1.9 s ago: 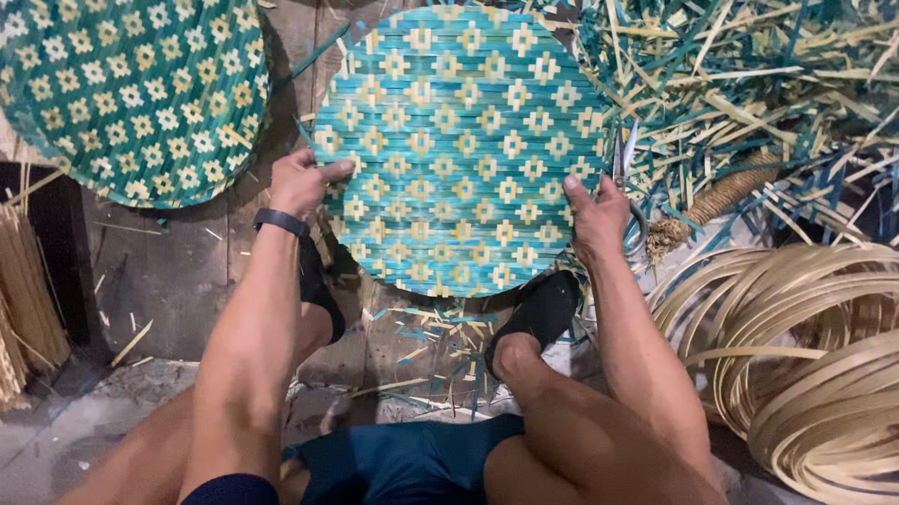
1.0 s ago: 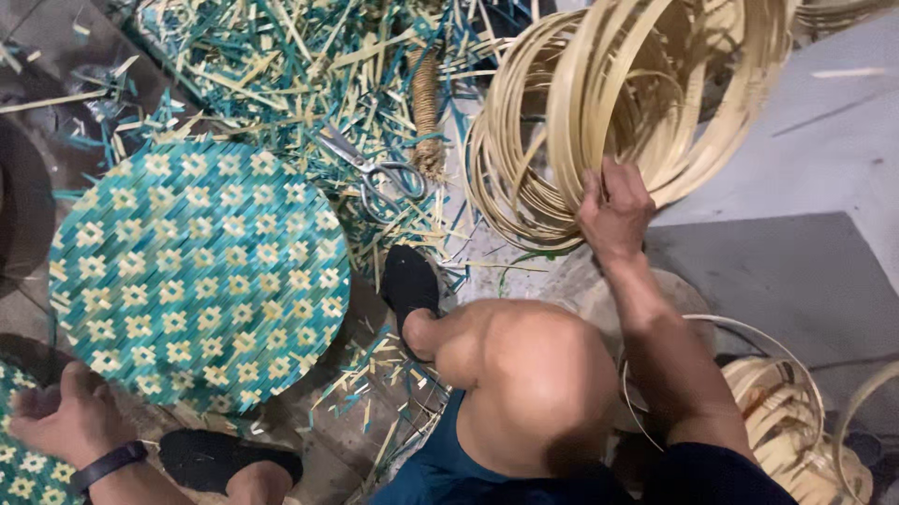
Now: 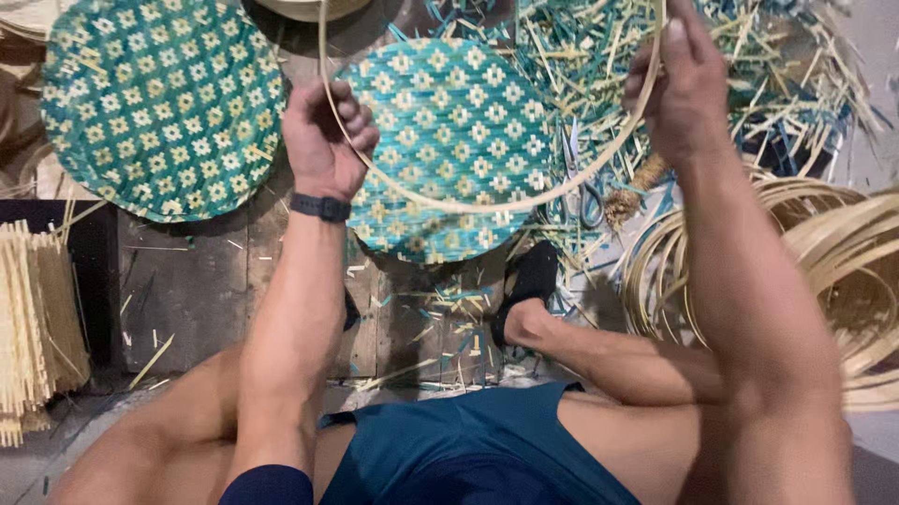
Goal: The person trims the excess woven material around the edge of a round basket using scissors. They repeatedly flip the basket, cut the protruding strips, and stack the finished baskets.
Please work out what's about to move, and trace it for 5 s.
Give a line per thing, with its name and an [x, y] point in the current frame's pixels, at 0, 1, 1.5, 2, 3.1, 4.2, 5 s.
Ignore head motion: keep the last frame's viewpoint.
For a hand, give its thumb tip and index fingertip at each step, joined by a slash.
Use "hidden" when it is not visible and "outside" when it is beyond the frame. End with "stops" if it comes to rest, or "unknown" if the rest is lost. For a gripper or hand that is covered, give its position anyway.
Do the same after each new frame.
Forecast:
bamboo hoop: [492, 56] [436, 36] [499, 50] [553, 203] [466, 77] [427, 142] [432, 146]
left hand: [323, 77]/[342, 87] [290, 87]/[304, 108] [481, 128]/[489, 131] [439, 104]/[436, 160] [304, 84]/[325, 108] [337, 164]/[332, 159] [342, 172]/[335, 169]
right hand: [676, 30]/outside [597, 108]/[553, 145] [592, 29]/[535, 69] [464, 112]/[536, 97] [632, 76]/[612, 55] [520, 141]/[524, 133] [523, 150]/[528, 144]

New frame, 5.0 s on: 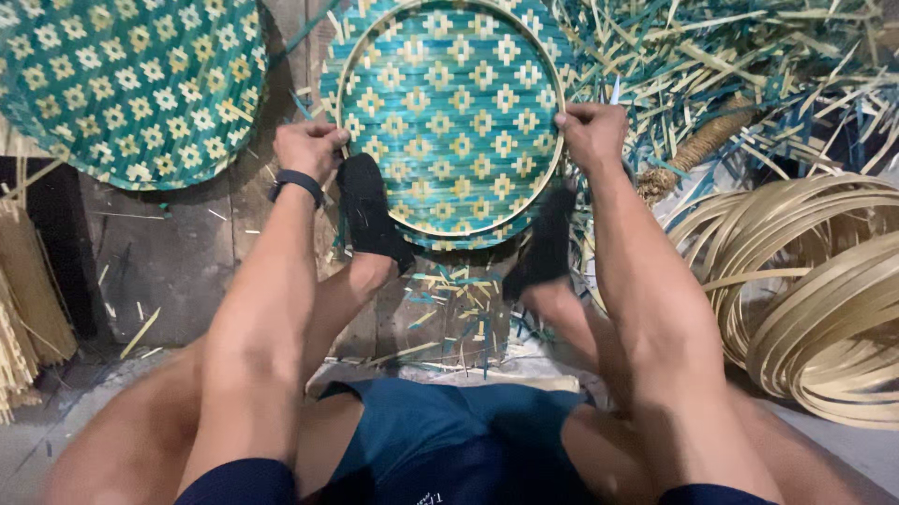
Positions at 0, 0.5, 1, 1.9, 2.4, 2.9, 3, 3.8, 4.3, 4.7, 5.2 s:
teal patterned woven mat: [449, 115] [445, 112] [454, 82] [456, 127] [443, 132] [431, 137] [451, 122] [450, 141] [437, 135] [461, 125] [454, 161]
bamboo hoop: [451, 116] [449, 114] [460, 92] [456, 127] [448, 121] [439, 114] [455, 116] [450, 141] [437, 137] [461, 129] [454, 163]
round wooden mold: hidden hidden hidden hidden hidden hidden hidden hidden hidden [461, 128] [452, 169]
right hand: [560, 116]/[567, 108] [423, 227]/[429, 161] [441, 131]/[441, 95] [532, 63]/[528, 95] unknown

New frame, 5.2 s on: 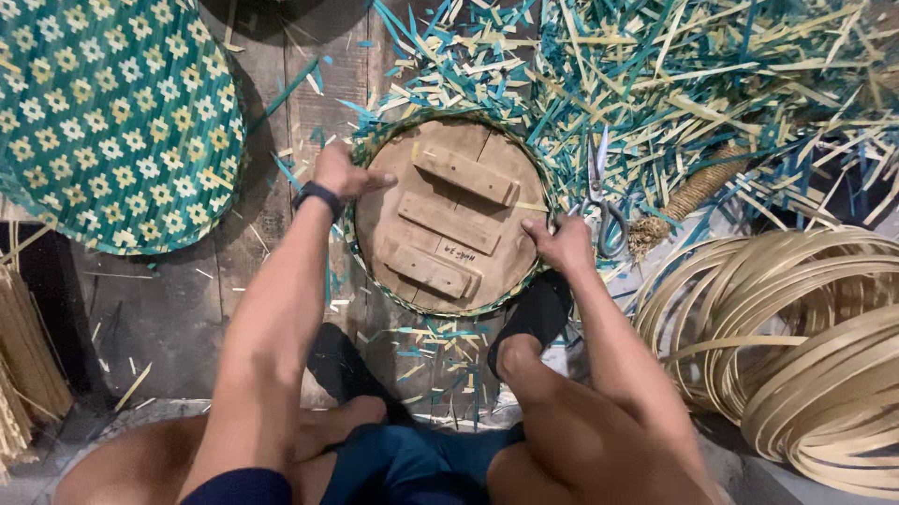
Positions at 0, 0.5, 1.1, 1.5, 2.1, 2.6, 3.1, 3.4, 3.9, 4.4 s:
metal scissors: [597, 196] [597, 196] [597, 196] [597, 190] [594, 249] [565, 237] [575, 205] [564, 188] stops
left hand: [385, 178]/[349, 159] [400, 193]/[338, 177] [419, 246]/[392, 205] [461, 234]/[418, 191] [494, 256]/[492, 196] [495, 255]/[496, 198] [485, 267]/[500, 211] [476, 272]/[500, 219] [459, 280]/[501, 239] [441, 276]/[484, 252]
right hand: [527, 226]/[553, 238] [503, 210]/[541, 165] [482, 231]/[501, 178] [587, 210]/[613, 200] [576, 264]/[588, 265] [562, 250]/[581, 251] [579, 218]/[598, 214] [580, 206]/[591, 201] [585, 201]/[599, 191] [575, 214]/[595, 203]

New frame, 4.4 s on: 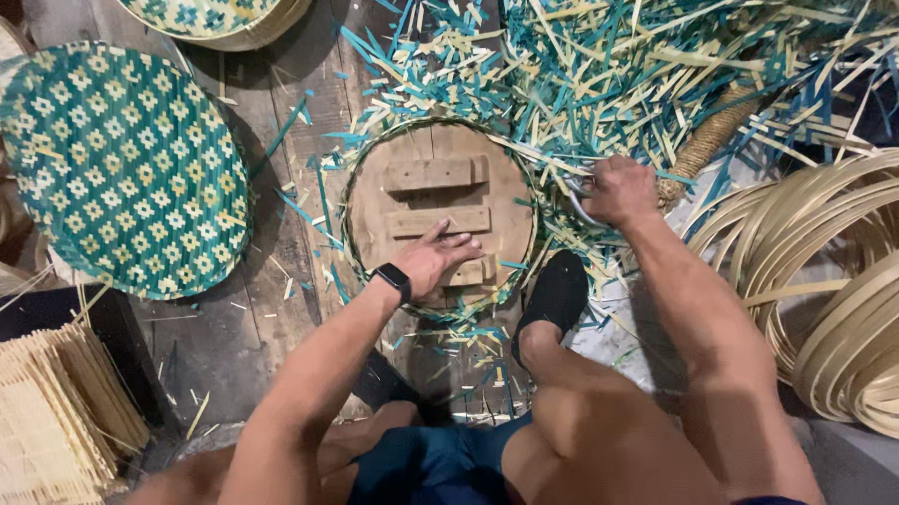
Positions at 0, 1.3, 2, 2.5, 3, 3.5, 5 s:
teal patterned woven mat: [441, 216] [433, 221] [422, 230] stops
bamboo hoop: [441, 217] [433, 223] [422, 231] stops
round wooden mold: [440, 216] [433, 224] [423, 231] stops
metal scissors: [565, 170] [506, 153] [526, 152] [511, 169] [499, 160] [514, 160] [500, 167]
left hand: [446, 278]/[484, 249] [500, 200]/[410, 188] [498, 250]/[427, 194] [499, 268]/[440, 198] [487, 286]/[443, 205] [463, 307]/[455, 226] [442, 299]/[472, 248]
right hand: [579, 197]/[600, 182] [535, 181]/[561, 158] [553, 177]/[569, 166] [542, 193]/[565, 163] [525, 180]/[547, 152] [533, 180]/[558, 154] [534, 180]/[544, 161]

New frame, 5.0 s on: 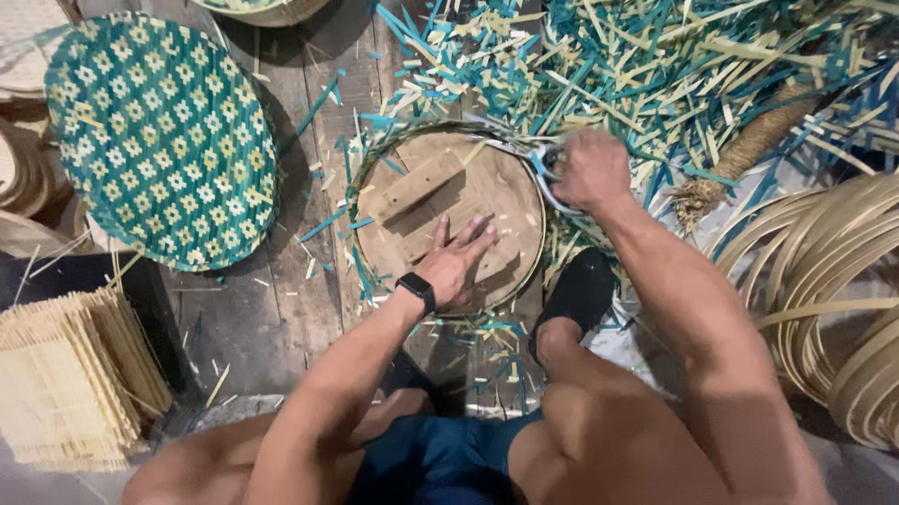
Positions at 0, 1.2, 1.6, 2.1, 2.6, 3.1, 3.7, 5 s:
metal scissors: [531, 156] [574, 163] [570, 166] [567, 164] [561, 164] [560, 165] [639, 248] [638, 146]
left hand: [463, 289]/[497, 238] [507, 187]/[420, 182] [519, 206]/[432, 173] [521, 236]/[455, 178] [519, 261]/[471, 179] [510, 279]/[485, 191] [510, 278]/[486, 192] [506, 137]/[492, 132]
right hand: [565, 171]/[577, 152] [585, 188]/[612, 165] [590, 185]/[598, 162] [581, 184]/[609, 163] [581, 189]/[601, 162] [587, 187]/[597, 171] [638, 253]/[655, 245] [547, 213]/[558, 212]

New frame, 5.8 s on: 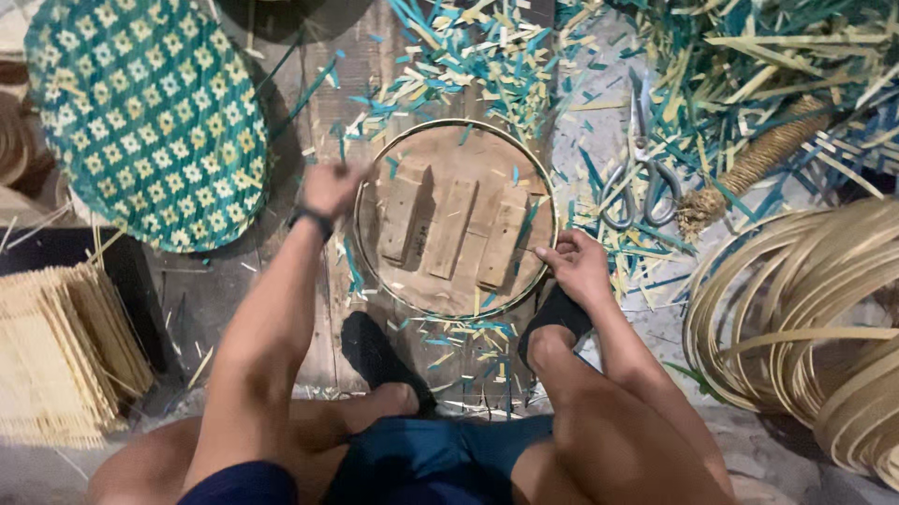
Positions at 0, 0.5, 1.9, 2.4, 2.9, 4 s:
teal patterned woven mat: [457, 219] [470, 183] [398, 150] [426, 129] [342, 105] [447, 128]
bamboo hoop: [457, 219] [470, 183] [401, 150] [426, 124] [342, 105] [447, 128]
round wooden mold: [457, 220] [470, 184] [418, 155] [507, 217] [479, 174] hidden
left hand: [373, 168]/[358, 177] [383, 220]/[376, 237] [356, 241]/[328, 231] [358, 203]/[331, 161] [156, 98]/[211, 97] [465, 264]/[482, 233]
right hand: [539, 250]/[552, 242] [562, 210]/[570, 196] [422, 178]/[432, 168] [583, 236]/[550, 210] [573, 202]/[527, 198] [573, 233]/[571, 237]

